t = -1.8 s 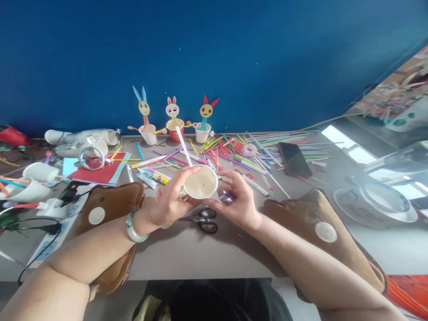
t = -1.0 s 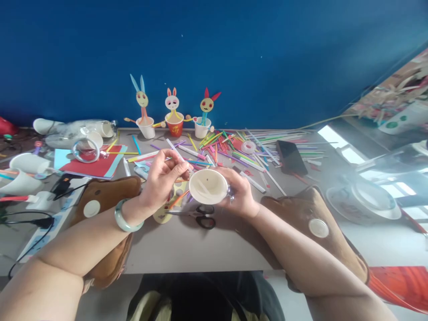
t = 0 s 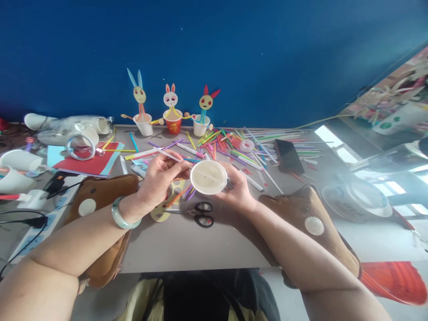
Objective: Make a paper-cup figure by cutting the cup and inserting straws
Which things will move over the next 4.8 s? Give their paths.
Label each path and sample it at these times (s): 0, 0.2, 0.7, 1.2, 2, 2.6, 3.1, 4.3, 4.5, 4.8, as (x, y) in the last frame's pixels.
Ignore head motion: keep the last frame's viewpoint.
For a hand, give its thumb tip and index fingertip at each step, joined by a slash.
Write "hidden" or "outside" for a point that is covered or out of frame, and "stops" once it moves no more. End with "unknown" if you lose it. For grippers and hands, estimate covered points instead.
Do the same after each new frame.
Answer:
white straw: (170, 155) (170, 155) (175, 156) (176, 158) (174, 158) (174, 158) (174, 158) (183, 174) (183, 178) hidden
small thread snips: (229, 185) (228, 185) (225, 189) (225, 190) (228, 187) (225, 188) (226, 189) (219, 190) (218, 193) (214, 201)
left hand: (190, 159)/(179, 159) (191, 159)/(179, 158) (193, 161)/(183, 161) (194, 162)/(189, 166) (194, 164)/(192, 167) (191, 162)/(191, 167) (192, 165)/(195, 170) (193, 162)/(199, 164) (192, 163)/(194, 165) (188, 160)/(192, 167)

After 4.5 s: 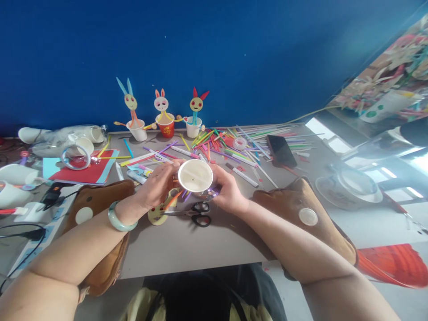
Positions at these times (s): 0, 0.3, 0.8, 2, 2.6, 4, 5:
white paper cup: (195, 177) (194, 180) (197, 180) (196, 179) (196, 176) (201, 188) (207, 200)
white straw: (176, 179) hidden hidden (163, 153) (171, 149) (198, 154) (214, 160)
small thread snips: (211, 192) (208, 200) (207, 201) (204, 199) (208, 192) (224, 162) (221, 163)
left hand: (182, 164)/(186, 166) (179, 162)/(184, 168) (182, 161)/(192, 167) (178, 161)/(182, 170) (191, 192)/(192, 183) (187, 199)/(192, 203) (197, 210)/(194, 211)
right hand: (195, 195)/(196, 166) (199, 193)/(196, 169) (201, 191)/(198, 168) (204, 189)/(199, 167) (203, 186)/(202, 164) (209, 162)/(207, 171) (207, 167)/(210, 177)

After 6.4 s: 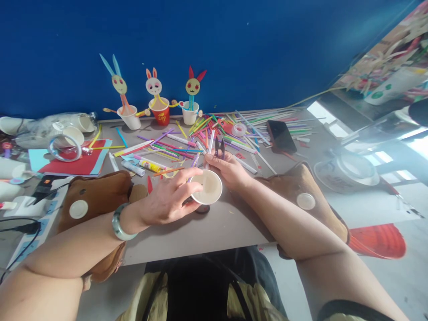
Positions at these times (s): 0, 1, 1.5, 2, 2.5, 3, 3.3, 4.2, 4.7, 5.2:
white paper cup: (207, 187) (199, 178) (183, 151) (183, 152) (181, 150) (177, 148) stops
white straw: (211, 146) (201, 155) hidden hidden hidden (160, 128) (158, 129) (155, 133) (152, 131) (144, 121)
small thread snips: (220, 149) (213, 149) (199, 163) (197, 166) (197, 165) (198, 164) (197, 164) (195, 165) (194, 166) (198, 167)
left hand: (198, 198)/(200, 190) (198, 194)/(198, 197) (183, 157)/(180, 160) (182, 160)/(183, 162) (182, 161)/(183, 163) (181, 162)/(182, 164) (181, 163)/(183, 163) (182, 164)/(187, 161) (182, 167)/(185, 161) (181, 172)/(188, 166)
right hand: (206, 155)/(209, 163) (202, 154)/(206, 163) (197, 168)/(202, 168) (197, 170)/(202, 174) (197, 169)/(201, 172) (197, 168)/(203, 171) (197, 169)/(206, 171) (194, 167)/(203, 177) (194, 166)/(203, 177) (196, 167)/(203, 174)

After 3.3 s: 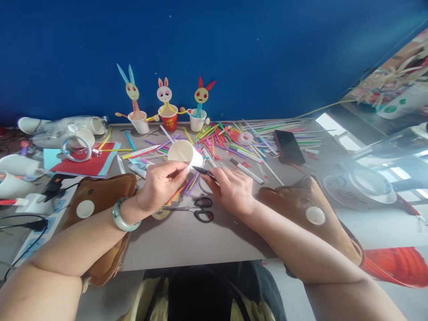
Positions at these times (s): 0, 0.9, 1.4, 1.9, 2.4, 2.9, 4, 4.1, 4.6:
white paper cup: (184, 155) (183, 157) (181, 156) (185, 155) (191, 157) (197, 158) (192, 151) (189, 154) (189, 155)
white straw: (167, 136) (164, 139) (161, 137) (154, 127) (168, 156) (197, 157) (191, 164) (188, 173) (187, 175)
small thread snips: (203, 171) (201, 172) (200, 173) (203, 174) (213, 161) (217, 163) (212, 159) (209, 161) (203, 171)
left hand: (188, 170)/(189, 170) (188, 171)/(193, 168) (188, 173)/(192, 168) (187, 178)/(195, 174) (174, 164)/(165, 144) (183, 163)/(182, 152) (189, 174)/(193, 159) (191, 175)/(194, 159) (187, 170)/(184, 172)
right hand: (202, 176)/(212, 179) (200, 174)/(209, 184) (200, 173)/(209, 185) (202, 174)/(209, 181) (213, 167)/(216, 175) (217, 161)/(219, 171) (213, 161)/(216, 170) (208, 166)/(212, 173) (200, 174)/(208, 181)

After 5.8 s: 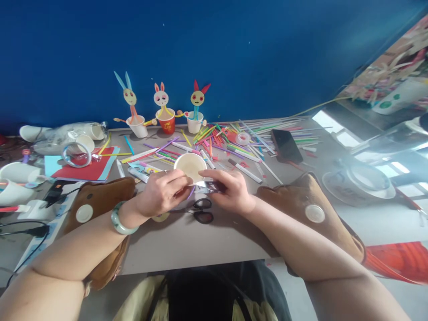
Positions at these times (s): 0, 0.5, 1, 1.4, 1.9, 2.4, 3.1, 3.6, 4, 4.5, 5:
white paper cup: (191, 169) (193, 171) (198, 161) (190, 174) (188, 176) (178, 169) (181, 171) (183, 173) (186, 172) (186, 172) (183, 170)
white straw: (198, 183) (190, 173) (181, 164) (190, 170) (201, 179) hidden hidden hidden hidden hidden hidden
small thread snips: (214, 186) (204, 210) (216, 193) (214, 192) (223, 185) (207, 175) (209, 174) (212, 176) (213, 177) (214, 176) (215, 172)
left hand: (191, 187)/(193, 184) (182, 197)/(193, 200) (184, 186)/(181, 154) (182, 164)/(194, 176) (179, 169)/(197, 166) (167, 171)/(185, 161) (174, 173)/(184, 156) (176, 170)/(188, 164) (179, 170)/(187, 158) (179, 170)/(187, 157) (175, 169)/(185, 157)
right hand: (206, 186)/(199, 175) (205, 202)/(198, 197) (213, 186)/(204, 184) (207, 188)/(204, 188) (212, 182)/(211, 177) (209, 179)/(214, 177) (210, 180)/(222, 183) (215, 183)/(225, 187) (215, 183)/(225, 186) (217, 182)/(225, 186) (218, 180)/(227, 183)

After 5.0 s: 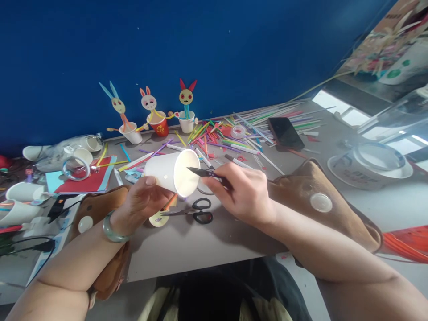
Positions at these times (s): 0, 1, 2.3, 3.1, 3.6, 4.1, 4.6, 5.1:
white paper cup: (173, 173) (184, 179) (190, 181) (179, 156) stops
small thread snips: (203, 172) (204, 164) (212, 172) (186, 177) stops
right hand: (205, 180)/(217, 181) (195, 182)/(196, 180) (195, 183)/(197, 168) (187, 180)/(197, 187) (189, 180)/(198, 188) stops

